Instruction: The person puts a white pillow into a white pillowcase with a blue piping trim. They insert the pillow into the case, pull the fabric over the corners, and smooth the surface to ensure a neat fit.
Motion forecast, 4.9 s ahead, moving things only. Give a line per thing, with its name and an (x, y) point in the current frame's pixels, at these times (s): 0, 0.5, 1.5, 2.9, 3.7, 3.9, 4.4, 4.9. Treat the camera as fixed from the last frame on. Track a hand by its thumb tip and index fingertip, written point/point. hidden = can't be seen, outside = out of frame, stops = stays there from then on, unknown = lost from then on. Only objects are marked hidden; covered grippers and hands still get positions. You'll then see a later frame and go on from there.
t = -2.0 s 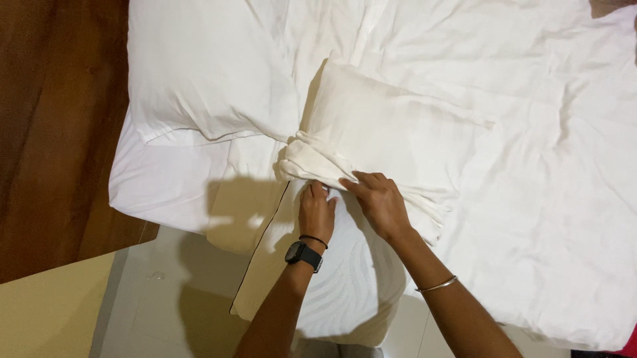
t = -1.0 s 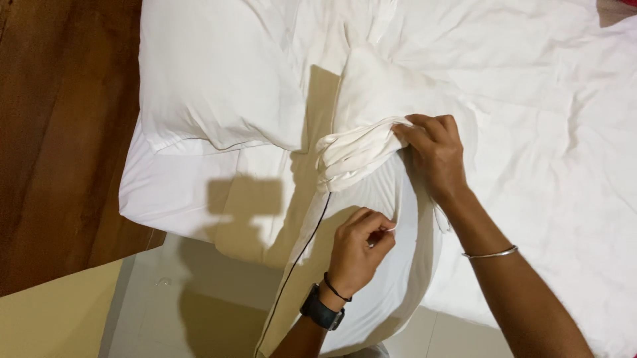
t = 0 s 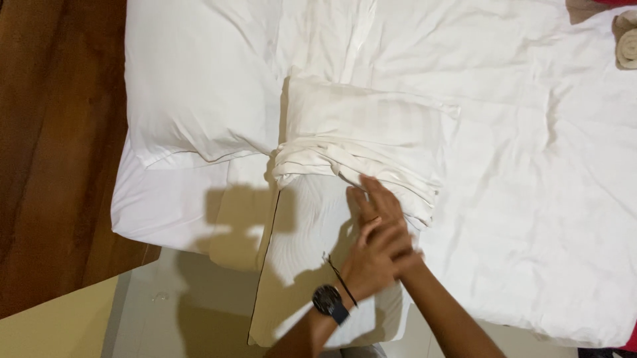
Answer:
white pillow with blue piping: (343, 224) (347, 231) (341, 232) (387, 229) (346, 212) (339, 211) (341, 214) (349, 233)
white pillowcase: (363, 144) (362, 148) (358, 147) (415, 114) (352, 101) (340, 103) (369, 112) (375, 136)
left hand: (403, 261)/(420, 252) (397, 255)/(387, 222) (361, 235)/(360, 220) (358, 229)/(354, 225) (322, 199)/(304, 174) (334, 206)/(294, 178) (297, 205)/(293, 184) (311, 200)/(305, 189)
right hand: (350, 207)/(353, 188) (409, 217)/(417, 205) (361, 219)/(365, 192) (411, 139)/(400, 138) (375, 181)/(388, 159) (377, 180)/(376, 173) (405, 174)/(399, 170) (372, 191)/(370, 177)

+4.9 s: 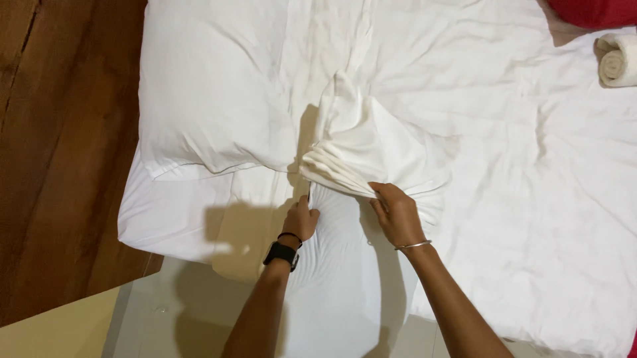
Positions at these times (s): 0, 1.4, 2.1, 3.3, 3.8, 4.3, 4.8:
white pillow with blue piping: (350, 244) (354, 242) (356, 233) (338, 244) (342, 244) (343, 238) (340, 237)
white pillowcase: (373, 149) (368, 153) (376, 143) (367, 163) (361, 159) (344, 153) (354, 147)
left hand: (314, 212)/(308, 201) (322, 212)/(323, 203) (323, 220)/(326, 210) (373, 221)/(369, 218) (358, 236)/(354, 233) (334, 253)/(332, 250) (353, 235)/(353, 232)
right hand: (372, 201)/(370, 188) (325, 187)/(321, 186) (363, 163)/(352, 147) (401, 227)/(391, 222) (397, 221)/(396, 211) (409, 175)/(406, 172) (390, 216)/(413, 207)

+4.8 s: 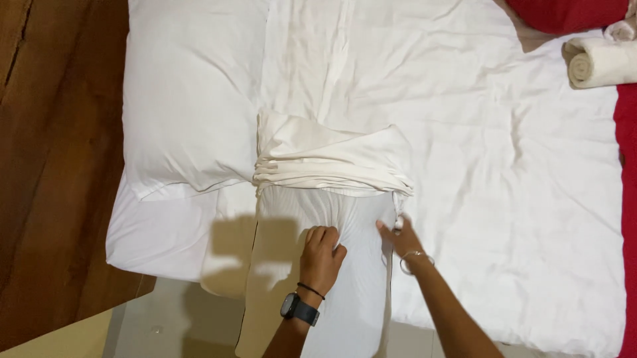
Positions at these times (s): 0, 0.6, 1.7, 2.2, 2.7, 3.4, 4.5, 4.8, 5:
white pillow with blue piping: (326, 249) (337, 241) (364, 247) (359, 246) (357, 247) (371, 242) (331, 237) (328, 233) (342, 240)
white pillowcase: (333, 159) (342, 144) (381, 150) (371, 141) (367, 136) (371, 138) (339, 143) (335, 136) (368, 143)
left hand: (337, 247)/(337, 244) (342, 237)/(331, 211) (363, 218)/(346, 196) (363, 221)/(350, 201) (344, 219)/(343, 205) (361, 239)/(363, 221) (311, 218)/(291, 207) (294, 202)/(270, 195) (293, 203)/(279, 200)
right hand: (377, 224)/(401, 214) (373, 229)/(378, 233) (374, 249)/(358, 227) (357, 204)/(353, 180) (366, 186)/(358, 177) (407, 156)/(403, 149) (373, 227)/(374, 233) (383, 226)/(382, 233) (373, 247)/(373, 253)

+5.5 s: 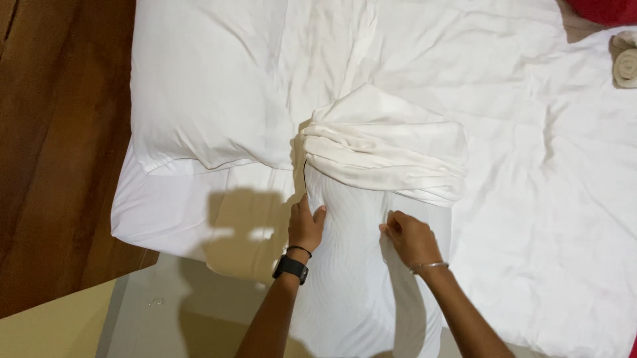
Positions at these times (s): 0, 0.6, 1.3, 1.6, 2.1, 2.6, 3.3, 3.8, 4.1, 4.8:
white pillow with blue piping: (370, 239) (374, 229) (379, 226) (379, 228) (372, 240) (368, 247) (404, 260) (396, 254) (395, 253) (394, 245)
white pillowcase: (386, 144) (387, 141) (395, 139) (396, 143) (390, 143) (381, 144) (462, 146) (438, 143) (437, 143) (439, 123)
left hand: (323, 208)/(306, 197) (330, 186)/(326, 182) (337, 215)/(335, 199) (335, 212)/(336, 205) (321, 220)/(318, 194) (377, 236)/(372, 208) (388, 222)/(392, 204) (388, 207)/(377, 194) (377, 206)/(373, 202) (363, 210)/(358, 213)
right hand: (385, 228)/(390, 229) (339, 176)/(323, 155) (359, 145)/(348, 134) (360, 146)/(351, 140) (422, 211)/(441, 197) (427, 220)/(433, 220) (387, 241)/(386, 237) (373, 233)/(379, 220) (373, 240)/(369, 228) (414, 157)/(410, 155)

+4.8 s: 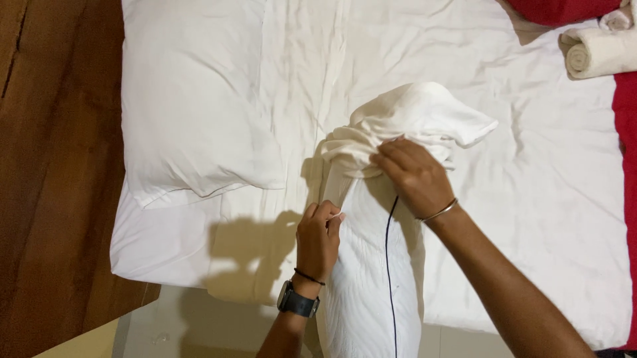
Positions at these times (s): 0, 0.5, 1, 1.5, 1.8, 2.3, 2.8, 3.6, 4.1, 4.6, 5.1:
white pillow with blue piping: (373, 244) (364, 231) (343, 227) (345, 229) (348, 233) (351, 243) (401, 252) (359, 240) (348, 248) (344, 244) (344, 244)
white pillowcase: (403, 127) (379, 121) (351, 110) (351, 114) (355, 117) (347, 130) (398, 119) (367, 126) (351, 149) (359, 145) (367, 144)
left hand: (342, 215)/(338, 218) (321, 225)/(324, 222) (322, 197)/(307, 183) (343, 177)/(318, 159) (341, 182)/(335, 174) (345, 216)/(343, 211) (407, 226)/(404, 232) (308, 181)/(308, 185) (294, 179)/(282, 148) (286, 148)/(299, 127) (304, 135)/(320, 116)
right hand: (381, 160)/(378, 159) (385, 137)/(384, 120) (358, 144)/(360, 114) (341, 158)/(349, 131) (340, 152)/(339, 129) (368, 133)/(360, 116) (435, 119)/(435, 92) (366, 175)/(365, 139) (338, 198)/(336, 188) (340, 196)/(340, 195) (350, 198)/(345, 187)

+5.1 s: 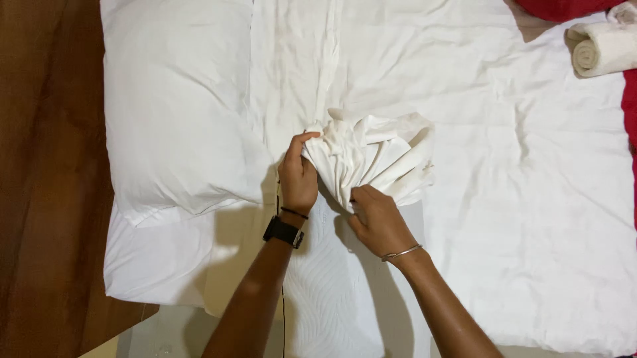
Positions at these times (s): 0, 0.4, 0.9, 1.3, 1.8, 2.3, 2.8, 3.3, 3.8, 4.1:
white pillowcase: (370, 159) (385, 161) (390, 177) (390, 188) (391, 184) (423, 177) (459, 232) (353, 202) (353, 208) (352, 225)
left hand: (304, 155)/(320, 135) (347, 163)/(360, 148) (343, 228)/(352, 222) (350, 241)/(358, 238) (332, 227)/(342, 196) (342, 214)/(339, 183) (341, 208)/(335, 189) (319, 222)/(290, 206) (325, 227)/(314, 200) (385, 252)/(386, 220)
right hand: (355, 219)/(349, 207) (375, 213)/(374, 213) (389, 206)/(407, 175) (378, 215)/(373, 195) (382, 213)/(382, 197) (441, 183)/(439, 167) (435, 220)/(451, 201) (377, 219)/(385, 191) (382, 218)/(381, 211) (386, 236)/(376, 228)

